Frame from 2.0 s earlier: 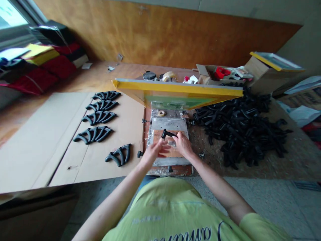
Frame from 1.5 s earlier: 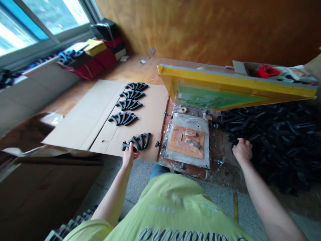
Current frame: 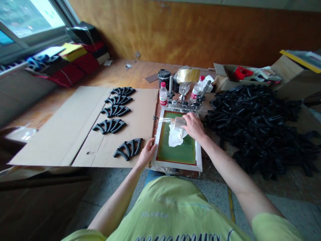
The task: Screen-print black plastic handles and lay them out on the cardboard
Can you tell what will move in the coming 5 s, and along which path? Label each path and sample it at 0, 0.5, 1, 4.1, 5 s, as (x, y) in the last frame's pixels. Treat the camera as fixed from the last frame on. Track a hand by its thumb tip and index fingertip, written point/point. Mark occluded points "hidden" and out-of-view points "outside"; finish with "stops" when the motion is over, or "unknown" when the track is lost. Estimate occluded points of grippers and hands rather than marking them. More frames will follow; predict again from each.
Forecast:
yellow-edged printing screen frame: (177, 139) (177, 139) hidden (212, 99) (181, 135)
small wooden squeegee: (180, 123) (182, 140) (179, 125) hidden (182, 112)
fan-shaped bunch of black handles: (131, 147) (131, 147) (131, 147) (105, 142) (106, 144)
black plastic handle: (120, 154) (120, 154) (120, 154) (92, 143) (92, 146)
right hand: (184, 125)/(184, 117) (183, 143)/(180, 144) (179, 130)/(176, 123) (218, 145)/(216, 144) unknown

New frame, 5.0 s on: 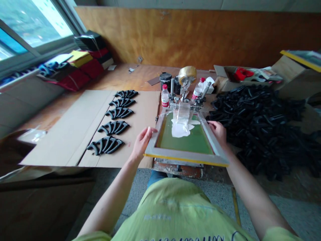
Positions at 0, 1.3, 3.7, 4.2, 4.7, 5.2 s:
yellow-edged printing screen frame: (183, 136) (181, 139) hidden (180, 139) (180, 140) (191, 117)
small wooden squeegee: (184, 112) (183, 117) (181, 122) (181, 144) (182, 133) (185, 102)
left hand: (151, 128)/(157, 130) (156, 137)/(158, 134) unknown

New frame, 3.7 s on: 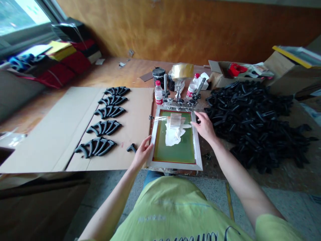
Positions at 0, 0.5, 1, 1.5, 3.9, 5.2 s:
yellow-edged printing screen frame: hidden (174, 137) (175, 138) (184, 115) (174, 138) (186, 106)
small wooden squeegee: (176, 120) (176, 144) (176, 133) (178, 100) (176, 124) (180, 95)
right hand: (192, 123)/(190, 117) (180, 143)/(175, 145) (174, 138)/(172, 134) (196, 120)/(197, 121) (177, 127)/(176, 121) (190, 128)/(192, 129)

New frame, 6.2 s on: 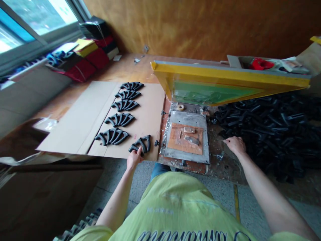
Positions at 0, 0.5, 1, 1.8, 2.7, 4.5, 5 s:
yellow-edged printing screen frame: (213, 87) (213, 87) (190, 131) (186, 134) (197, 119) (208, 87) (186, 134)
small wooden squeegee: (198, 90) (198, 90) (198, 90) (189, 132) (196, 98) stops
black plastic handle: (134, 148) (141, 143) stops
black plastic handle: (224, 136) (190, 137) hidden hidden (135, 146) stops
left hand: (141, 146)/(141, 153) (153, 116)/(154, 118) (156, 121)/(164, 124) (167, 140)/(165, 137) (159, 103)/(167, 106) (155, 78)/(168, 84) (166, 139)/(163, 132)
right hand: (225, 140)/(226, 143) (194, 137)/(189, 133) (210, 126)/(206, 123) (189, 137)/(188, 138) unknown

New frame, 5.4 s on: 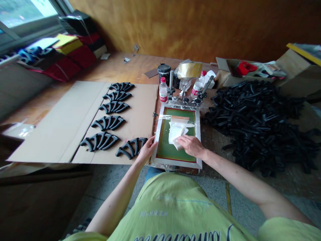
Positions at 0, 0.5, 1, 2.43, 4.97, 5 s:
yellow-edged printing screen frame: (178, 135) (178, 135) (190, 117) (204, 89) (199, 98) (198, 97)
small wooden squeegee: (179, 142) (180, 134) (187, 83) stops
black plastic handle: hidden hidden (182, 138) (118, 154) (133, 88) (133, 88)
black plastic handle: hidden hidden hidden (205, 132) (181, 136) (181, 136)
left hand: (157, 142)/(156, 137) (158, 142)/(157, 137) (144, 106)/(155, 108) (126, 154)/(124, 159) (144, 91)/(147, 97) (143, 89)/(147, 98)
right hand: (183, 142)/(178, 143) (179, 136)/(176, 133) (202, 118)/(202, 120) (209, 132)/(210, 127) (186, 137)/(185, 131) (185, 137)/(184, 130)

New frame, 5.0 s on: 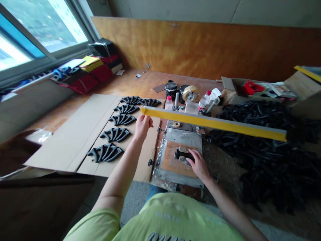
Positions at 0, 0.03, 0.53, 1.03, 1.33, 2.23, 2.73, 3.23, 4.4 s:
yellow-edged printing screen frame: (203, 119) (201, 118) (188, 137) (181, 153) (181, 152) (181, 152) (181, 151) (195, 128) (202, 115)
small wooden squeegee: (191, 107) (191, 107) (191, 107) (184, 142) (185, 144) (179, 164) (181, 160) (187, 120) hidden
left hand: (150, 112)/(153, 117) (150, 112)/(152, 119) (153, 127)/(159, 131) (162, 154)/(159, 147) (161, 154)/(160, 148) (160, 154)/(161, 148) (161, 154)/(161, 149) (150, 122)/(160, 124) unknown
right hand: (188, 157)/(188, 150) (188, 157)/(187, 149) (187, 163)/(183, 158) (184, 146)/(184, 140) (186, 148)/(187, 146) (185, 161)/(181, 162) (181, 159)/(179, 156) (200, 145)/(202, 146) (241, 149)/(243, 150)

